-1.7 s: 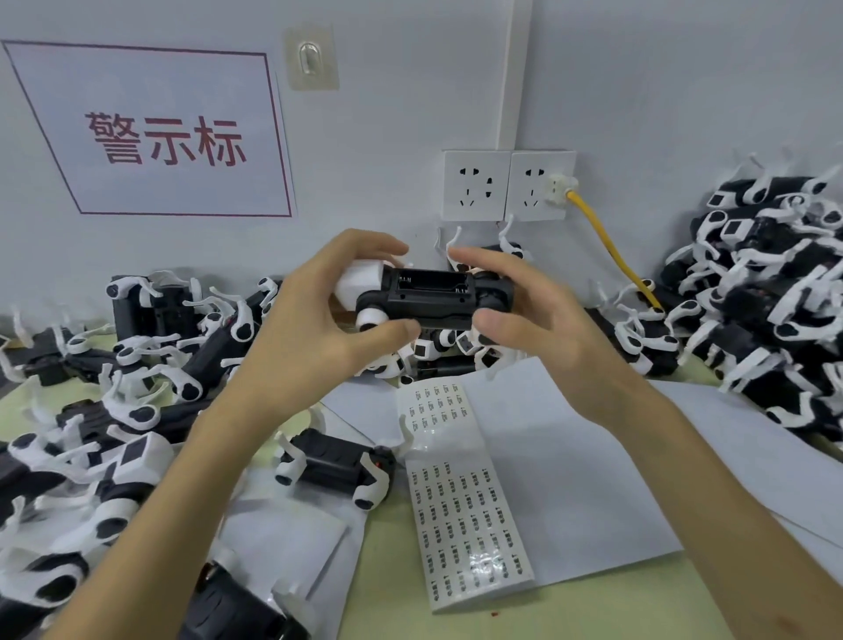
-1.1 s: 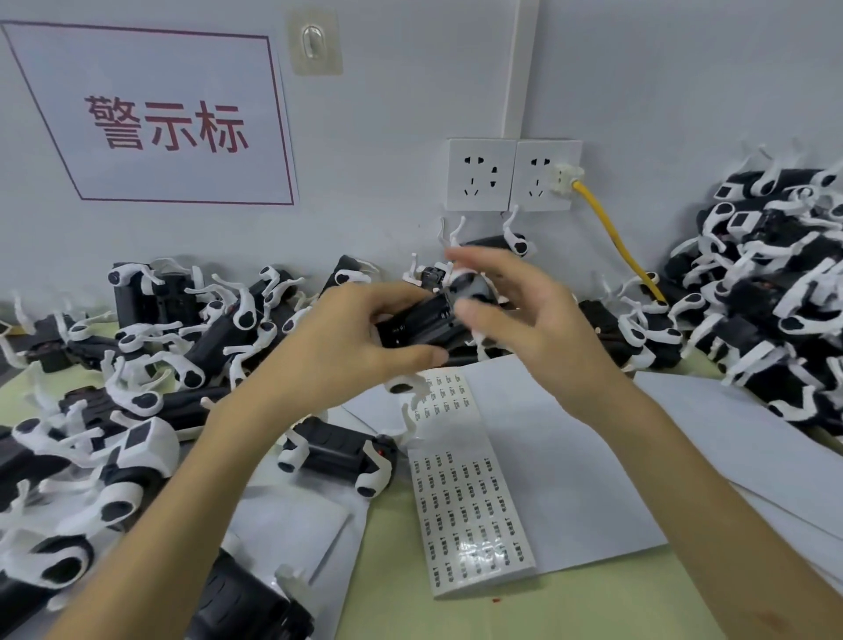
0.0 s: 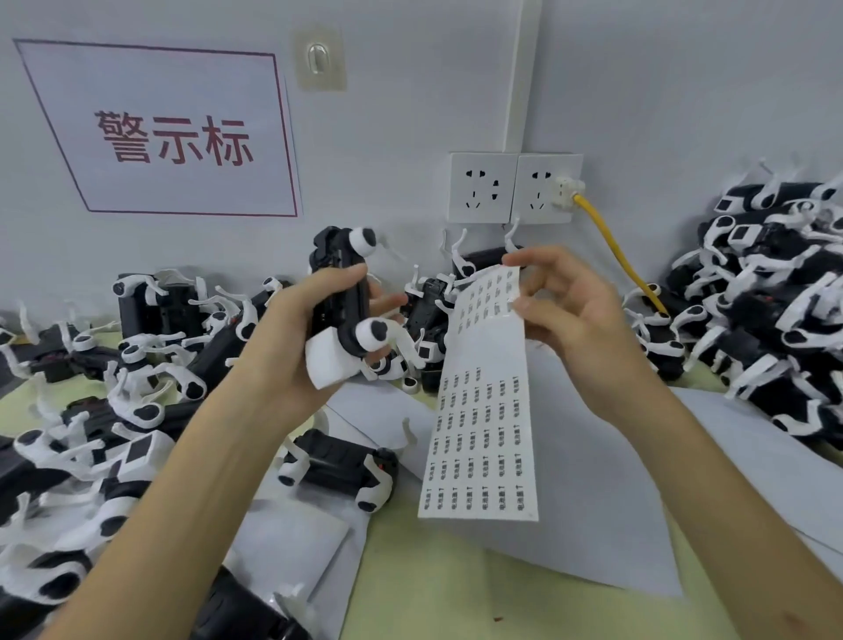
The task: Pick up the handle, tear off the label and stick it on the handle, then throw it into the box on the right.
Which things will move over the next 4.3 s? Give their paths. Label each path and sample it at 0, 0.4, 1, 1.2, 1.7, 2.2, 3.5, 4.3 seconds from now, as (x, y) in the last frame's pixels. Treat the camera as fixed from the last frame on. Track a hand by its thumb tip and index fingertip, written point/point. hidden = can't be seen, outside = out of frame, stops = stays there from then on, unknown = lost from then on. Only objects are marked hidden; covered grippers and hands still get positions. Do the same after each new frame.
black and white plastic handle: (342, 303) (370, 311) (385, 316) (386, 317) (393, 323) (409, 332) (382, 330) (400, 339)
white label sheet: (483, 396) (484, 396) (470, 398) (463, 402) (441, 424) (469, 431) (457, 461) (457, 461)
left hand: (370, 281)/(379, 298) (392, 291)/(429, 288) (409, 303)/(453, 291) (413, 306)/(459, 292) (417, 334)/(448, 298) (433, 349)/(443, 316) (414, 331)/(448, 322) (444, 358)/(456, 336)
right hand: (512, 304)/(501, 265) (523, 311)/(508, 270) (487, 296)/(493, 272) (479, 300)/(487, 277) (464, 312)/(475, 292) (484, 308)/(490, 311) (492, 335)/(467, 320) (468, 317)/(472, 320)

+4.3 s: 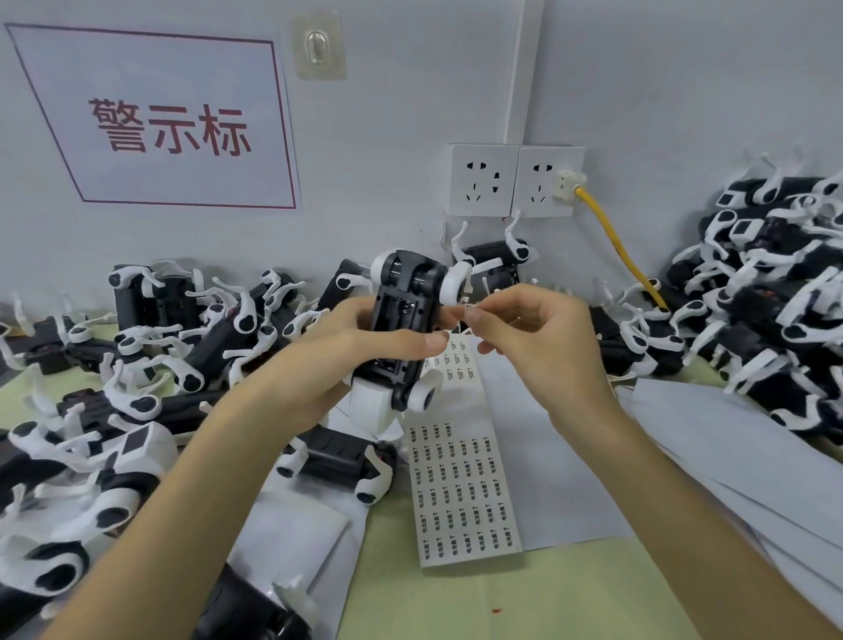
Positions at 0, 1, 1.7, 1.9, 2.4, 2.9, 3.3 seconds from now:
left hand: (445, 352)/(457, 330) (385, 246)/(458, 299) (397, 247)/(466, 279) (398, 250)/(466, 283) (402, 251)/(454, 287) (396, 228)/(457, 310) (402, 248)/(445, 343)
right hand: (469, 311)/(472, 314) (437, 300)/(426, 310) (440, 299)/(430, 308) (438, 297)/(428, 310) (432, 300)/(439, 333) (436, 297)/(450, 339) (435, 301)/(435, 352)

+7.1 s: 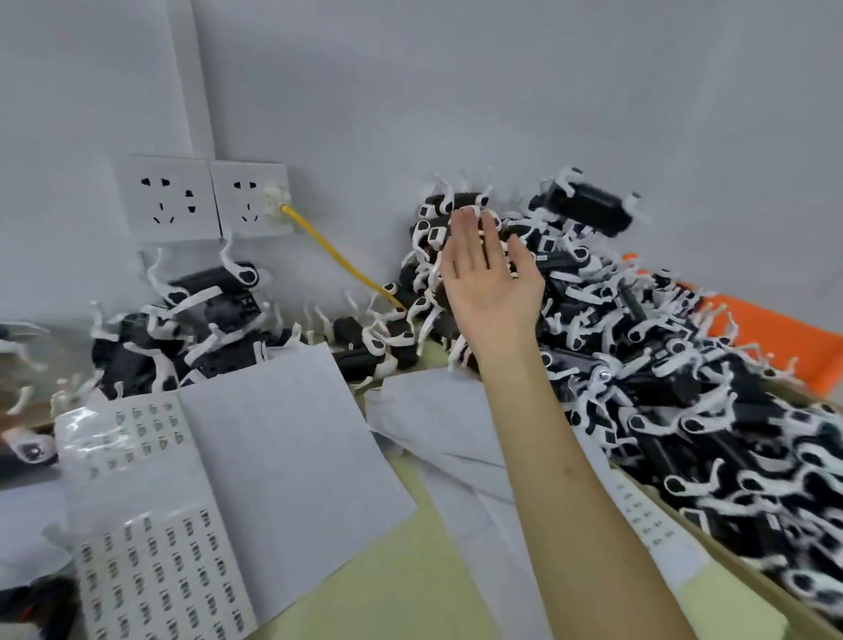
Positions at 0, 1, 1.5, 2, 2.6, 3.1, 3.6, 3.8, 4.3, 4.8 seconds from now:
black and white plastic handle: hidden hidden (2, 389) (27, 378) (45, 442) outside outside outside outside outside
white label sheet: (148, 528) (148, 528) (148, 528) (148, 528) (148, 528) (148, 528) (148, 528) (148, 528) (46, 609) (97, 520)

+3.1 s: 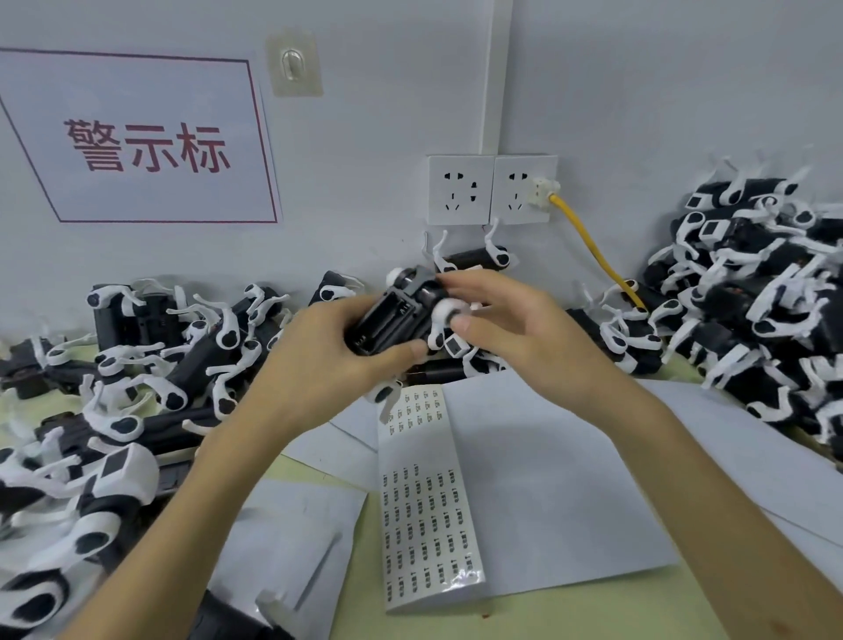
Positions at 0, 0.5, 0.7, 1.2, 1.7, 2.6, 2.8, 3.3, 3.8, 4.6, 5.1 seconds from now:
black and white plastic handle: (398, 321) (314, 337) (317, 348) (333, 376) (348, 357) (358, 365) (357, 366) (364, 367) (368, 370) (366, 361) (380, 367)
white label sheet: (424, 494) (424, 494) (424, 494) (402, 469) (452, 417) (436, 435) (436, 440) (428, 465) (422, 465) (437, 463) (419, 464)
left hand: (426, 347)/(403, 341) (366, 339)/(354, 343) (363, 334)/(358, 342) (384, 364)/(373, 376) (386, 341)/(408, 349) (394, 350)/(424, 331) (393, 351)/(424, 326) (400, 355)/(428, 333) (408, 370)/(430, 345) (404, 354)/(430, 330) (421, 369)/(435, 338)
right hand: (451, 317)/(433, 280) (438, 429)/(423, 382) (455, 378)/(450, 359) (440, 412)/(427, 370) (444, 359)/(448, 333) (433, 347)/(435, 318) (432, 350)/(433, 323) (427, 360)/(428, 349) (426, 356)/(435, 345) (436, 352)/(441, 344) (444, 345)/(444, 338)

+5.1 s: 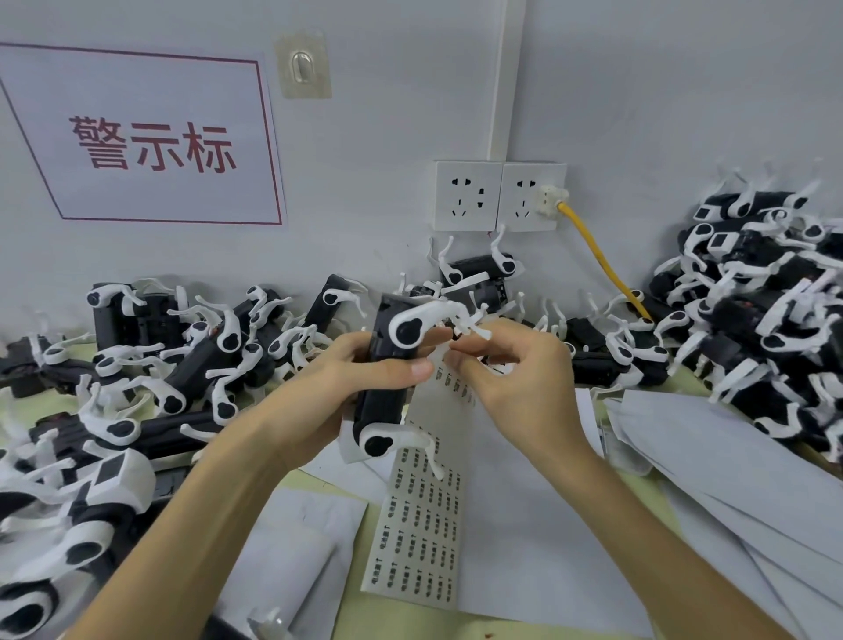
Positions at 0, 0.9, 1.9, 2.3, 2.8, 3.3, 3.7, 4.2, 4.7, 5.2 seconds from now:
black and white plastic handle: (385, 375) (357, 368) (378, 374) (400, 372) (375, 340) (391, 347) (399, 354) (400, 360) stops
white label sheet: (425, 478) (412, 456) (406, 482) stops
left hand: (428, 379)/(441, 346) (413, 361)/(410, 348) (430, 385)/(433, 362) (449, 396)/(445, 371) (416, 293)/(429, 331) (372, 268)/(446, 314) (391, 282)/(454, 321) (397, 289)/(456, 322) (399, 289)/(457, 325) (402, 298)/(456, 329)
right hand: (450, 353)/(450, 346) (458, 370)/(449, 358) (450, 336)/(456, 340) (458, 348)/(456, 347) (443, 330)/(440, 341) (428, 326)/(422, 341) (428, 327)/(423, 342) (430, 327)/(424, 342) (428, 329)/(422, 338) (423, 331)/(444, 352)

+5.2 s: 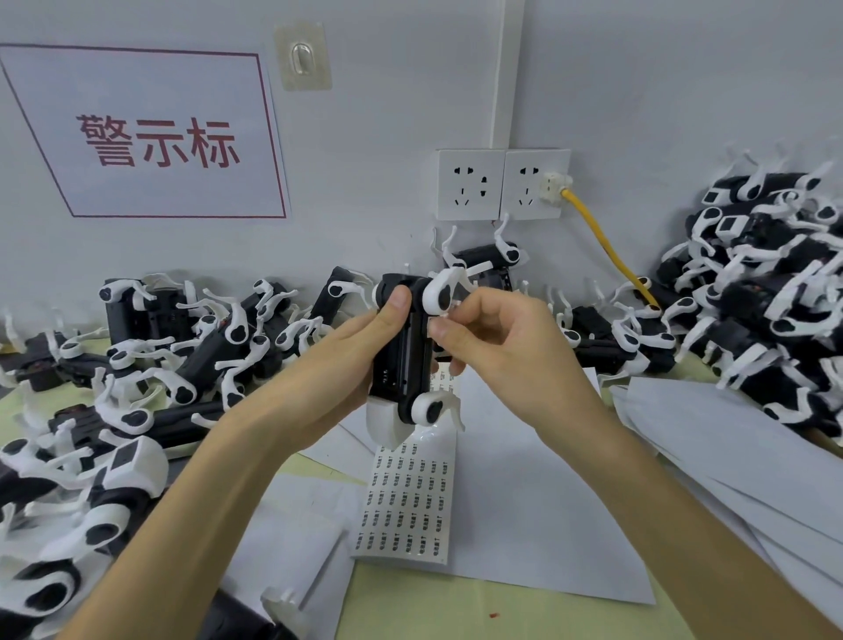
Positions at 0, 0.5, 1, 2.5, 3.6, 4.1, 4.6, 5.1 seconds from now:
black and white plastic handle: (403, 352) (408, 360) (406, 360) (424, 374) hidden hidden hidden hidden
black and white plastic handle: hidden hidden hidden hidden (362, 362) (362, 362) (353, 369) (338, 338)
left hand: (403, 286)/(458, 316) (422, 265)/(470, 313) (420, 271)/(469, 322) (347, 300)/(376, 349) (366, 341)/(349, 327) (368, 403)/(375, 343) (348, 388)/(342, 343) (321, 313)/(308, 338)
right hand: (425, 318)/(446, 339) (426, 320)/(434, 362) (423, 331)/(468, 369) (468, 374)/(452, 350) (523, 316)/(502, 314) (483, 347)/(462, 353) (483, 347)/(461, 352) (472, 348)/(453, 347)

